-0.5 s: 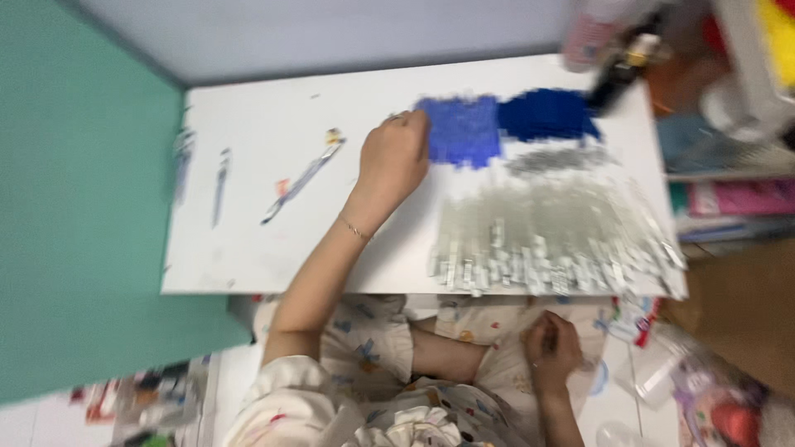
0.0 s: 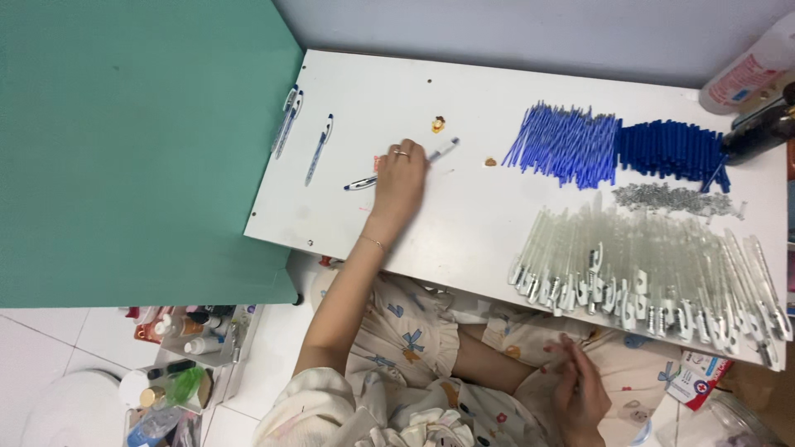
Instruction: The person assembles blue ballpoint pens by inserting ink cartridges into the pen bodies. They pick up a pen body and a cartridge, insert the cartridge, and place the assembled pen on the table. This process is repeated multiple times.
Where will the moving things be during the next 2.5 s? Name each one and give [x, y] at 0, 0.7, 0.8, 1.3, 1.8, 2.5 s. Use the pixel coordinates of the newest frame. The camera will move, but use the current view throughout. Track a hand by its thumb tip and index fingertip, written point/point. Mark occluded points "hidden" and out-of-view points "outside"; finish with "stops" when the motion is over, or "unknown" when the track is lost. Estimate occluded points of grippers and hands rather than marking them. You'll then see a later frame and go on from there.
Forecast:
blue and white ballpoint pen: [376, 179] hidden hidden hidden [427, 202] [441, 219]
blue and white ballpoint pen: [427, 159] [356, 126] [331, 109] [325, 115] [432, 192] [433, 195]
blue and white ballpoint pen: [319, 149] [319, 149] [319, 149] [330, 121] [436, 197] [504, 246]
pair of blue and white pens: [287, 120] [287, 120] [287, 120] [319, 114] [429, 185] [433, 181]
thin metal rod: hidden [565, 392] [565, 393] [570, 399] [568, 367] [565, 310]
left hand: [424, 162]/[419, 157] [354, 147]/[351, 139] [351, 131]/[323, 113] [335, 127]/[318, 121] [447, 208]/[431, 178] [508, 266]/[518, 250]
right hand: [575, 362]/[574, 341] [557, 366]/[553, 346] [557, 367]/[556, 346] [560, 363]/[559, 344] [545, 361]/[541, 330] [539, 288]/[541, 288]

